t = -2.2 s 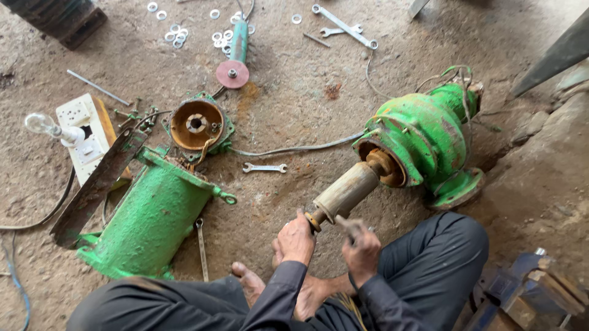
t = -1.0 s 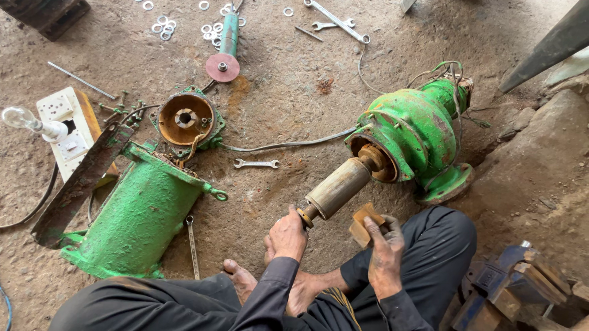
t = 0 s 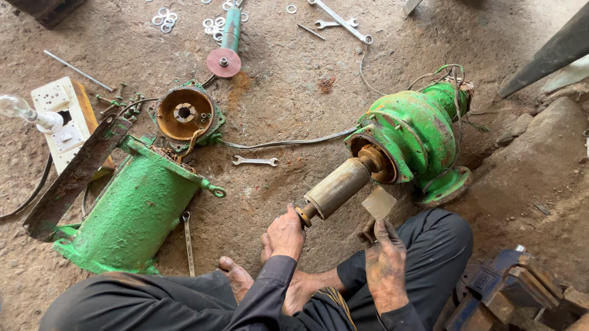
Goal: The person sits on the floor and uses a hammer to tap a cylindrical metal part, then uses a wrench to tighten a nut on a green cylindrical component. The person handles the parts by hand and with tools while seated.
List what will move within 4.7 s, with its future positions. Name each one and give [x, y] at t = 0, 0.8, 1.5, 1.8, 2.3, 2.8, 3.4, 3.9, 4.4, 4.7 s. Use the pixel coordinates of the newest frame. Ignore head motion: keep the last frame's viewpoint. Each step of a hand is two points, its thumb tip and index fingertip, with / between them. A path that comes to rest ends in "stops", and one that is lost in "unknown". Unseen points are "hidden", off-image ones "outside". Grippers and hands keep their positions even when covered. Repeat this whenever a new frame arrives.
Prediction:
small piece of brown sandpaper: [378, 204] [370, 225] [356, 204] [347, 193] hidden hidden [334, 190] [343, 190] hidden hidden
right hand: [381, 223]/[376, 219] [387, 224]/[381, 221] [359, 212]/[365, 201] [344, 211]/[349, 202] [346, 209]/[336, 183] [350, 214]/[344, 198] [339, 216]/[341, 196] [329, 203]/[352, 177] [310, 230]/[323, 197] [332, 200]/[351, 170]

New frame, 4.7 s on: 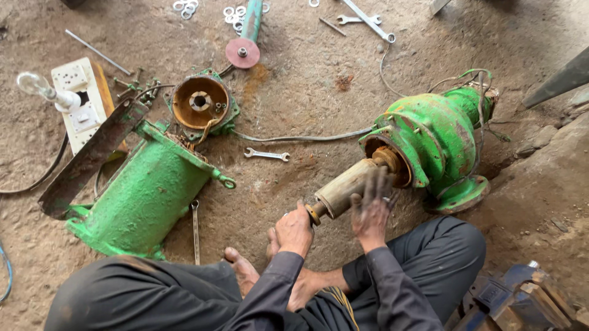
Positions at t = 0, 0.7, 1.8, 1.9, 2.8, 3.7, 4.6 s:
right hand: [348, 200]/[369, 171] [330, 207]/[355, 187] [379, 176]/[376, 183] [381, 178]/[381, 188] [368, 189]/[382, 195] [358, 193]/[384, 176] [336, 199]/[356, 175]

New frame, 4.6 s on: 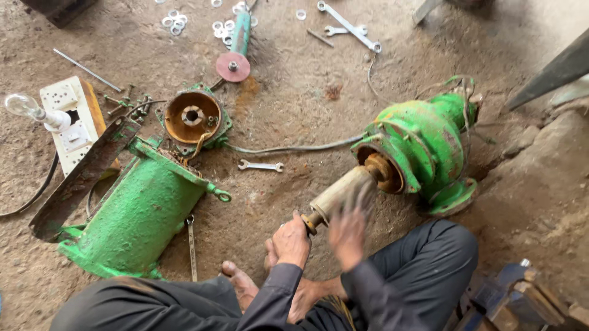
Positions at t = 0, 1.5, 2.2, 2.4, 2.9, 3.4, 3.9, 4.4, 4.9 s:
right hand: [329, 205]/[348, 181] [336, 211]/[341, 190] [336, 193]/[330, 181] [329, 197]/[319, 188] [333, 194]/[324, 187] [326, 193]/[316, 191] [310, 185]/[335, 188] [319, 199]/[317, 197] [321, 195]/[320, 191]

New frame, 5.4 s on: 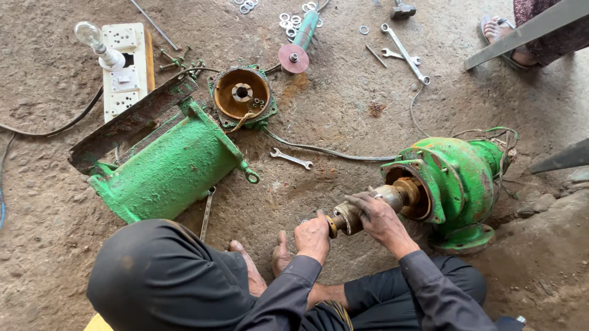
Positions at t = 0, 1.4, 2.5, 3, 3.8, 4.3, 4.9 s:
left hand: [321, 224]/[318, 216] [321, 221]/[319, 213] [320, 221]/[319, 209] [321, 222]/[319, 214] [317, 225]/[316, 219] [312, 222]/[309, 207] [321, 220]/[314, 197]
right hand: [357, 211]/[350, 196] [373, 200]/[355, 195] [379, 207]/[370, 198] [378, 220]/[362, 206] [396, 222]/[390, 201] [385, 224]/[382, 208] [387, 229]/[382, 219]

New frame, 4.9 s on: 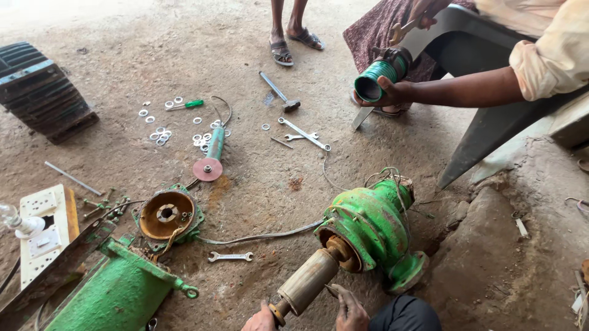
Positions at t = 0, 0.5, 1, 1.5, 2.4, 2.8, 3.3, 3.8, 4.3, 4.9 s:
small piece of brown sandpaper: [332, 291] [338, 297] [338, 293] [334, 300] [339, 301] [335, 300] [344, 297] [350, 297] [347, 310] [347, 310]
green ribbed hose coupling with clamp: [382, 76] [382, 76] [382, 76] [382, 76] [382, 76] [382, 76] [382, 76] [382, 76] [352, 132] [342, 154]
right hand: [341, 296]/[334, 287] [340, 288]/[335, 281] [335, 278]/[333, 269] [342, 289]/[341, 278] [348, 294]/[351, 283] [340, 289]/[344, 277] [329, 287]/[337, 273] [334, 282]/[342, 271] [341, 148]/[361, 150] [357, 157]/[356, 163]

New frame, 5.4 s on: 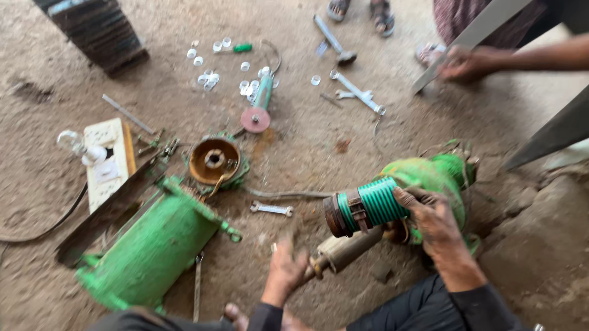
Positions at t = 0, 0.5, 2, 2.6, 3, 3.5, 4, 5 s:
green ribbed hose coupling with clamp: [365, 206] outside [325, 110] [277, 84] [269, 79] [264, 75] [256, 78] [250, 82]
long silver ring wrench: [358, 93] [358, 93] [358, 93] [358, 93] [313, 69] [293, 79] [314, 175] [306, 145]
left hand: [313, 253]/[299, 228] outside/[341, 286] [308, 171]/[306, 161] [284, 154]/[281, 144] [282, 152]/[281, 140] [282, 150]/[280, 140] [280, 152]/[279, 143] [281, 158]/[282, 148]
right hand: [398, 196]/[395, 198] [385, 274]/[375, 273] [314, 157]/[321, 160] [352, 135]/[356, 136] [360, 124]/[364, 122] [335, 137]/[336, 140] [339, 213]/[325, 222] [335, 173]/[333, 189]

